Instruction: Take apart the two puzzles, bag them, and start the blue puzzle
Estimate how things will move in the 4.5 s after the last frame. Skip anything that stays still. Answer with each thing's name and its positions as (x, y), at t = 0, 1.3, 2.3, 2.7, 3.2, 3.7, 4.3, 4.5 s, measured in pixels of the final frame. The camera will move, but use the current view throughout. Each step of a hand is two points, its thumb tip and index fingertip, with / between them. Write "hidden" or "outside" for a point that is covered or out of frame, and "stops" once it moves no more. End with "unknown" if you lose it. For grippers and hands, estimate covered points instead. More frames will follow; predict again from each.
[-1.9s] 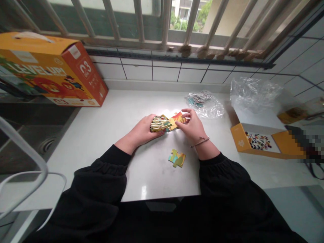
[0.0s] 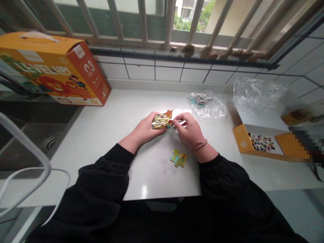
stack of yellow-green puzzle pieces: (160, 121) (160, 121) (161, 122) (162, 124) (163, 125) (164, 122) (167, 123) (168, 124)
left hand: (167, 130)/(163, 118) (167, 132)/(163, 116) (168, 132)/(164, 119) (168, 136)/(161, 120) (168, 137)/(164, 120) (171, 134)/(162, 116) (176, 135)/(169, 112) (174, 137)/(168, 112)
right hand: (174, 121)/(175, 121) (173, 131)/(174, 124) (177, 138)/(180, 130) (179, 165)/(180, 153) (167, 134)/(173, 120) (160, 134)/(165, 112) (162, 133)/(162, 119) (163, 134)/(165, 118)

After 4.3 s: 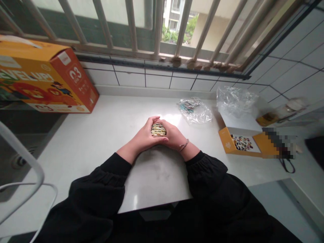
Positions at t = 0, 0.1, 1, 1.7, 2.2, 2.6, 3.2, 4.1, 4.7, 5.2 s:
stack of yellow-green puzzle pieces: (158, 130) (160, 130) (236, 111) (234, 101) (210, 113) (187, 116) (169, 134) (163, 123) (172, 123) (149, 134)
clear plastic bag: (236, 102) (236, 102) (221, 98) (202, 104) (174, 107) (163, 111) (160, 114) (144, 107) (153, 106) (140, 136)
left hand: (168, 141)/(160, 118) (166, 142)/(160, 119) (161, 129)/(159, 126) (160, 129)/(159, 126) (151, 121)/(149, 119) (159, 128)/(153, 118) (157, 125)/(158, 126) (161, 133)/(168, 125) (167, 141)/(178, 137) (172, 149)/(182, 146)
right hand: (154, 139)/(153, 126) (155, 140)/(157, 125) (242, 99)/(237, 107) (225, 101)/(228, 97) (213, 114)/(208, 105) (194, 116)/(185, 109) (170, 145)/(161, 122) (156, 131)/(160, 114) (183, 114)/(166, 114) (158, 136)/(150, 132)

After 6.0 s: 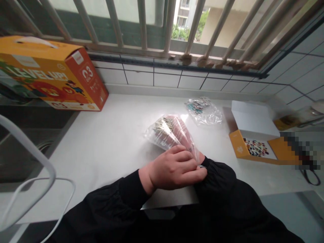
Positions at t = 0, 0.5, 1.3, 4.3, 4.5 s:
stack of yellow-green puzzle pieces: (164, 126) (169, 121) (168, 114) (164, 104) (164, 104)
clear plastic bag: (170, 135) (173, 126) (171, 118) (160, 113) (160, 113)
small yellow box with white lid: (258, 140) (258, 140) (258, 140) (258, 140) (246, 139)
stack of blue puzzle pieces: (257, 147) (257, 147) (257, 147) (245, 141) (238, 141)
left hand: (198, 171)/(204, 171) (179, 136)/(180, 132) (163, 128)/(164, 118) (166, 135)/(165, 129) (166, 135)/(166, 130)
right hand: (171, 149)/(171, 147) (164, 133)/(161, 126) (177, 132)/(174, 132) (240, 144)/(239, 138) (233, 145)/(232, 139)

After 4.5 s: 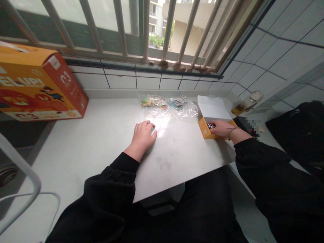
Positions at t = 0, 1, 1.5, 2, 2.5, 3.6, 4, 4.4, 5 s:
small yellow box with white lid: (215, 122) (185, 127) (189, 134) (206, 125) (217, 119) stops
stack of blue puzzle pieces: (211, 126) (230, 132) (190, 142) (184, 129) (179, 115) (155, 122) (154, 125) (156, 125) (156, 128)
left hand: (155, 132)/(155, 128) (163, 124)/(167, 120) (174, 134)/(174, 124) (175, 142)/(177, 134) (153, 124)/(150, 121) (151, 125)/(152, 118) (156, 142)/(154, 120) (157, 144)/(156, 120) (157, 145)/(157, 125)
right hand: (209, 131)/(208, 127) (223, 141)/(222, 123) (184, 152)/(184, 143) unknown

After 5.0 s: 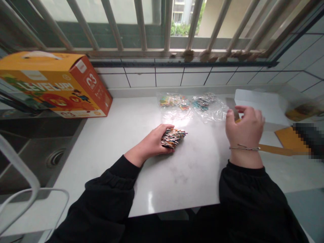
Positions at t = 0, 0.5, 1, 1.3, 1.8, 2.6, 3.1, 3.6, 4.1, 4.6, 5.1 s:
small yellow box with white lid: (268, 128) (254, 113) stops
stack of blue puzzle pieces: (173, 138) (172, 138) (171, 137) (170, 138) (167, 136) (167, 136) (168, 136) (170, 128) stops
left hand: (173, 152)/(175, 128) (173, 152)/(175, 128) (176, 153)/(177, 124) (176, 152)/(178, 127) (174, 151)/(172, 122) (172, 150)/(172, 120) (172, 150)/(172, 121) (165, 136)/(162, 122) (164, 140)/(164, 120) (166, 136)/(164, 123) (165, 135)/(165, 124)
right hand: (227, 114)/(230, 111) (241, 122)/(235, 120) (179, 121)/(174, 116) (177, 122)/(166, 118) (169, 153)/(168, 118) (170, 149)/(168, 117) (170, 149)/(168, 117) (176, 130)/(174, 119) (176, 133)/(177, 124) (170, 143)/(171, 120) (171, 139)/(170, 125)

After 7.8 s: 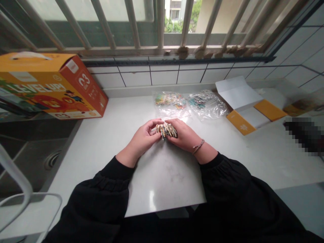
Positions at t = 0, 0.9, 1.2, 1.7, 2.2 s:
stack of blue puzzle pieces: (166, 130) (167, 133) (168, 133) (167, 133) (170, 136)
left hand: (163, 134)/(164, 124) (164, 137)/(167, 123) (163, 137)/(165, 124) (166, 141)/(167, 124) (168, 144)/(169, 127)
right hand: (168, 136)/(163, 123) (164, 136)/(161, 124) (163, 149)/(160, 123) (167, 143)/(162, 123) (180, 116)/(171, 114)

